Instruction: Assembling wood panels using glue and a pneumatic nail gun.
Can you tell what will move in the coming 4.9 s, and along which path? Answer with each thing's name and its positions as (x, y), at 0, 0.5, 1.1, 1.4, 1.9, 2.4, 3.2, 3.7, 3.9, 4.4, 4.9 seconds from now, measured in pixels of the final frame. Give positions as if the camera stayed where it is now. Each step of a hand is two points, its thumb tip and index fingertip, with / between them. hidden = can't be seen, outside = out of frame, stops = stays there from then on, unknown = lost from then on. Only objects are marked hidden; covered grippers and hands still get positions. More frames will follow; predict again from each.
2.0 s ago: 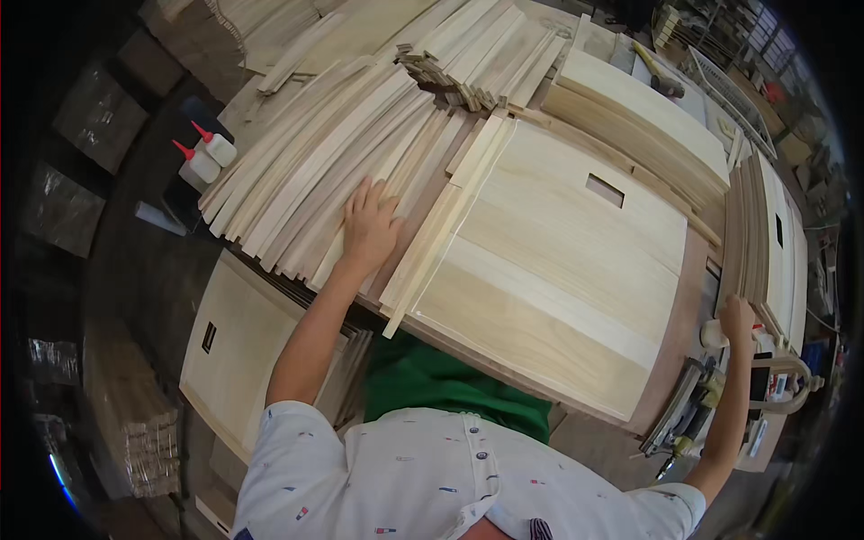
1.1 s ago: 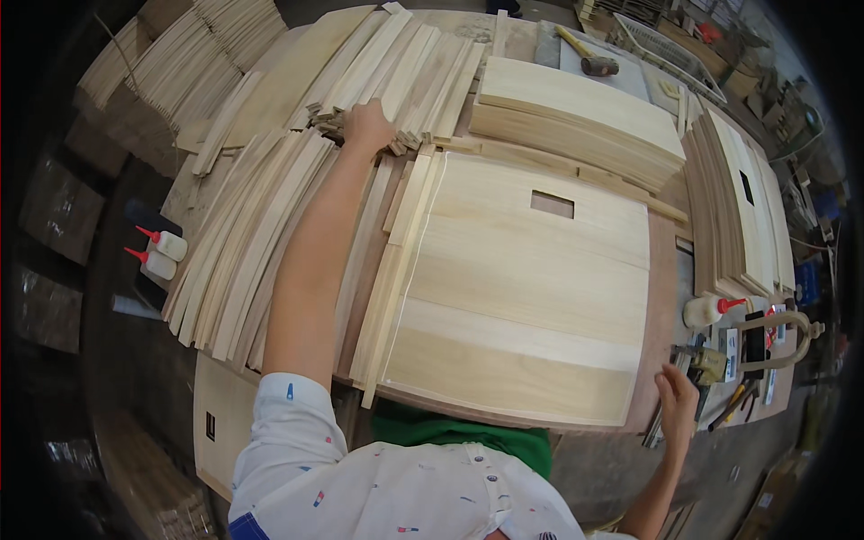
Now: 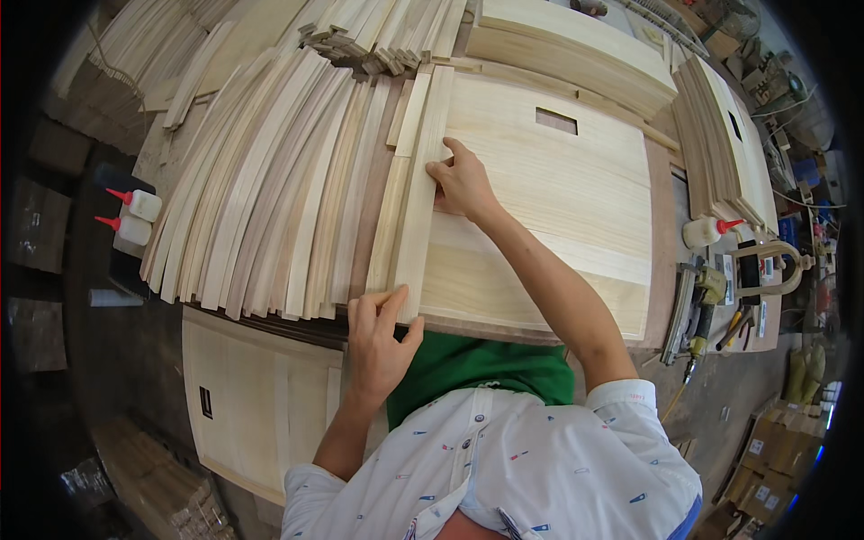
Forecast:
pneumatic nail gun: (702, 300) (702, 300) (702, 300) (702, 303) (725, 267) (533, 65) (488, 71) (521, 216) (509, 269) (480, 305) (544, 294)
thin wood strip: (425, 182) (423, 178) (410, 198) (410, 200) (415, 200) (419, 196) (415, 200) (398, 233) (401, 227) (415, 198) (417, 192)
left hand: (412, 322)/(404, 288) (412, 310)/(403, 280) (449, 130)/(440, 109) (440, 115)/(438, 96) (440, 114)/(430, 90) (442, 117)/(434, 94) (437, 120)/(430, 96) (427, 148)/(411, 123) (422, 212)/(408, 179) (430, 217)/(415, 180) (430, 228)/(433, 209)
right hand: (431, 167)/(446, 142) (460, 169)/(464, 149) (709, 329)/(723, 326) (702, 324)/(702, 324) (725, 288)/(728, 289) (524, 64)/(536, 69) (476, 56)/(484, 61) (552, 219)/(564, 215) (542, 282)/(549, 269) (500, 311)/(512, 295) (559, 300)/(567, 286)

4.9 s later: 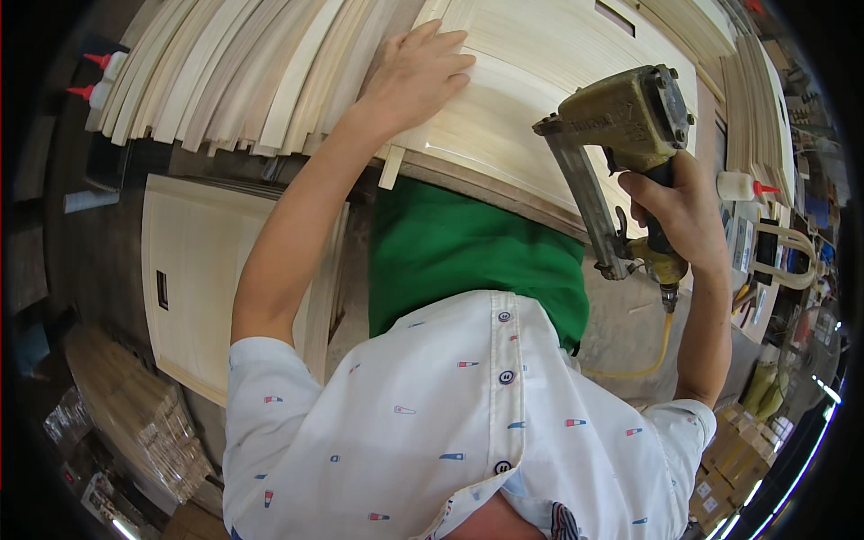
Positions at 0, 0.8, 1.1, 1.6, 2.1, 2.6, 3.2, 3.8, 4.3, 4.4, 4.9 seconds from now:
pneumatic nail gun: (628, 148) (630, 157) (628, 155) (618, 151) (584, 138) (574, 135) (569, 138) (604, 151) (586, 151) (583, 148) (615, 164)
thin wood strip: (454, 34) (452, 47) (452, 50) (450, 50) (454, 47) (455, 46) (456, 47) (440, 57) (444, 53) (446, 48) (446, 44)
left hand: (462, 76)/(468, 58) (468, 50)/(464, 50) (468, 49)/(463, 50) (469, 48)/(464, 50) (476, 48)/(468, 50) (478, 48)/(470, 53) (478, 48)/(473, 50) (428, 144)/(436, 112) (419, 147)/(431, 118) (422, 145)/(431, 118) (456, 62)/(456, 53)
right hand: (623, 177)/(628, 167) (630, 179)/(636, 174) (625, 181)/(632, 178) (616, 180)/(622, 175) (581, 175)/(592, 170) (570, 176)/(582, 167) (566, 180)/(574, 167) (591, 187)/(597, 179) (577, 194)/(589, 183) (576, 191)/(589, 182) (610, 195)/(619, 189)

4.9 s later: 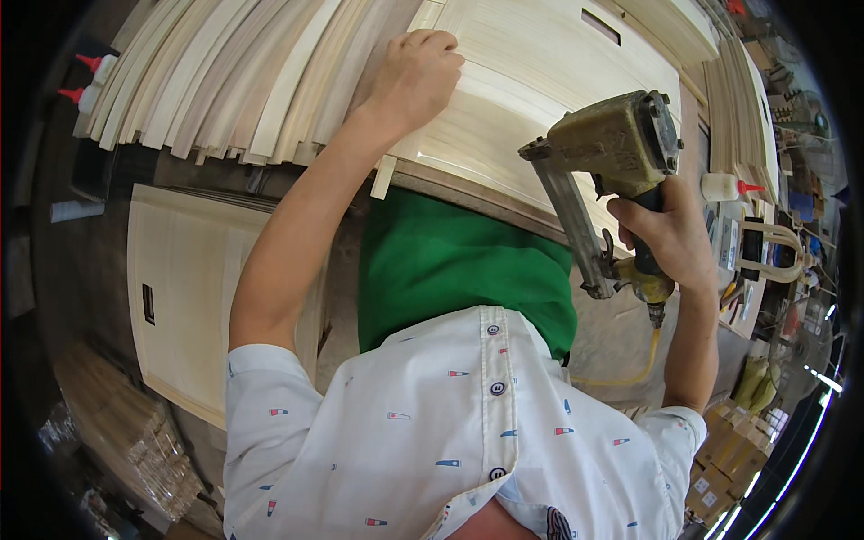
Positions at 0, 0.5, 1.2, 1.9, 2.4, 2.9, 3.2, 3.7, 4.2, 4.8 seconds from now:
pneumatic nail gun: (614, 173) (623, 182) (613, 179) (592, 161) (554, 150) (510, 135) (611, 162) (625, 173) stops
thin wood strip: (445, 51) (445, 53) (433, 56) (461, 51) (480, 49) (464, 41) (455, 39) (453, 40) (437, 51) (435, 59)
left hand: (455, 70)/(455, 61) (458, 61)/(457, 50) (448, 51)/(444, 56) (476, 49)/(472, 45) (495, 52)/(473, 6) (462, 48)/(457, 18) (460, 59)/(439, 17) (470, 38)/(467, 14) (488, 2)/outside (489, 1)/outside
right hand: (613, 204)/(620, 197) (619, 208)/(625, 204) (610, 207)/(617, 203) (592, 201)/(602, 194) (569, 189)/(575, 176) (526, 186)/(531, 149) (616, 207)/(612, 175) (629, 207)/(632, 179) stops

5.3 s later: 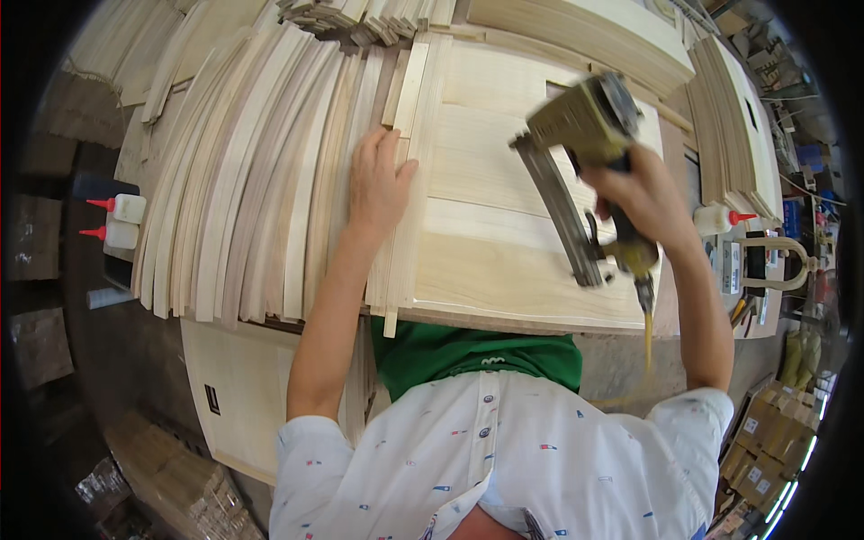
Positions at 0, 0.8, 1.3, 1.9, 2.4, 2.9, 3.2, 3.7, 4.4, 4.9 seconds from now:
pneumatic nail gun: (591, 155) (492, 55) (490, 92) (481, 134) (476, 185) (467, 238) (555, 254) (629, 260) (620, 256) (607, 266)
thin wood strip: (416, 169) (420, 165) (416, 172) (417, 178) (416, 183) (418, 174) (412, 181) (429, 112) stops
thin wood strip: hidden hidden hidden hidden hidden hidden hidden (308, 165) (428, 132) (567, 84)
left hand: (407, 163)/(391, 134) (415, 165)/(398, 133) (406, 156)/(393, 128) (404, 152)/(394, 125) (402, 150)/(395, 124) (406, 146)/(398, 122) (392, 151)/(387, 129) (356, 181)/(346, 158) (424, 148)/(421, 136) (566, 97)/(569, 80)
right hand: (587, 176)/(589, 173) (483, 47)/(486, 48) (482, 87)/(495, 89) (480, 142)/(495, 141) (478, 209)/(490, 197) (480, 278)/(485, 245) (562, 287)/(567, 268) (630, 281)/(635, 275) (623, 284)/(633, 264) (617, 300)/(634, 285)

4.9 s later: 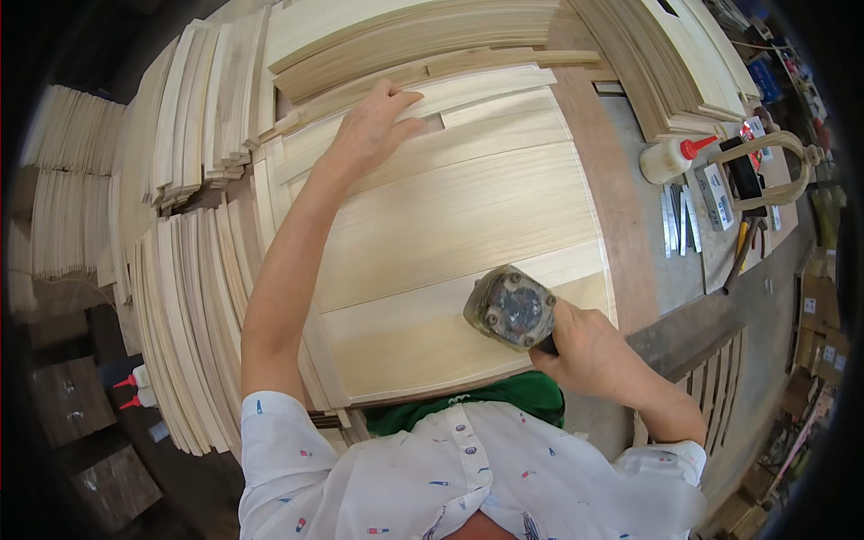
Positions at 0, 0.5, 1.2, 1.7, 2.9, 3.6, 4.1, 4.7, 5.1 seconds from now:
pneumatic nail gun: (513, 313) (518, 312) (511, 309) (628, 123) (566, 59) (521, 52) (317, 94) (416, 66) (492, 62)
thin wood strip: (413, 105) (387, 97) (405, 93) (410, 94) (389, 103) (383, 102) (364, 104) (361, 109) (385, 99)
left hand: (416, 123)/(415, 98) (399, 99)/(396, 86) (423, 96)/(418, 82) (493, 79)/(486, 68) (364, 150)/(323, 123) (356, 147)/(315, 126) stops
right hand: (536, 346)/(554, 322) (541, 352)/(553, 317) (541, 339)/(554, 313) (625, 144)/(630, 140) (560, 57)/(570, 70) (511, 52)/(526, 56) (303, 103)/(320, 99) (403, 68)/(418, 68) (481, 56)/(491, 56)

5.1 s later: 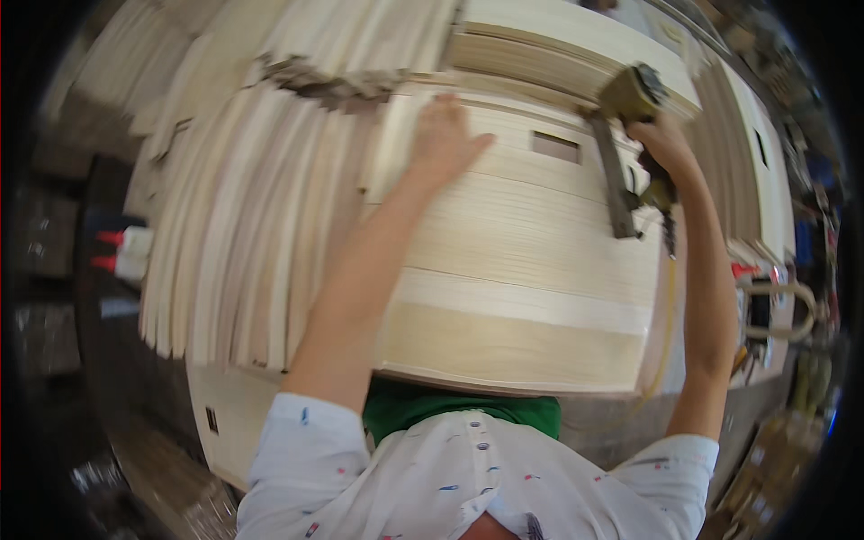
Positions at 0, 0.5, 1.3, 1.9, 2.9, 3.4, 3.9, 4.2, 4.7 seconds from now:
pneumatic nail gun: (632, 135) (618, 127) (633, 136) (624, 130) (703, 409) (695, 408) (686, 414) (679, 422) (671, 423)
thin wood strip: (551, 116) (530, 122) stops
thin wood strip: hidden hidden hidden (223, 213) (509, 350) (503, 352) (529, 372) (536, 370) (534, 363)
left hand: (489, 137)/(451, 97) (484, 225)/(466, 187) (375, 125)/(376, 117) (239, 205)/(229, 183) (562, 373)/(576, 366) (551, 373)/(564, 365) (533, 379)/(556, 369) (534, 379)/(559, 366) (597, 379)/(613, 367)
right hand: (628, 127)/(632, 130) (618, 117)/(625, 125) (632, 129)/(640, 138) (621, 118)/(628, 128) (703, 417)/(706, 412) (698, 414)/(698, 407) (681, 424)/(683, 420) (673, 432)/(676, 427) (663, 434)/(665, 432)

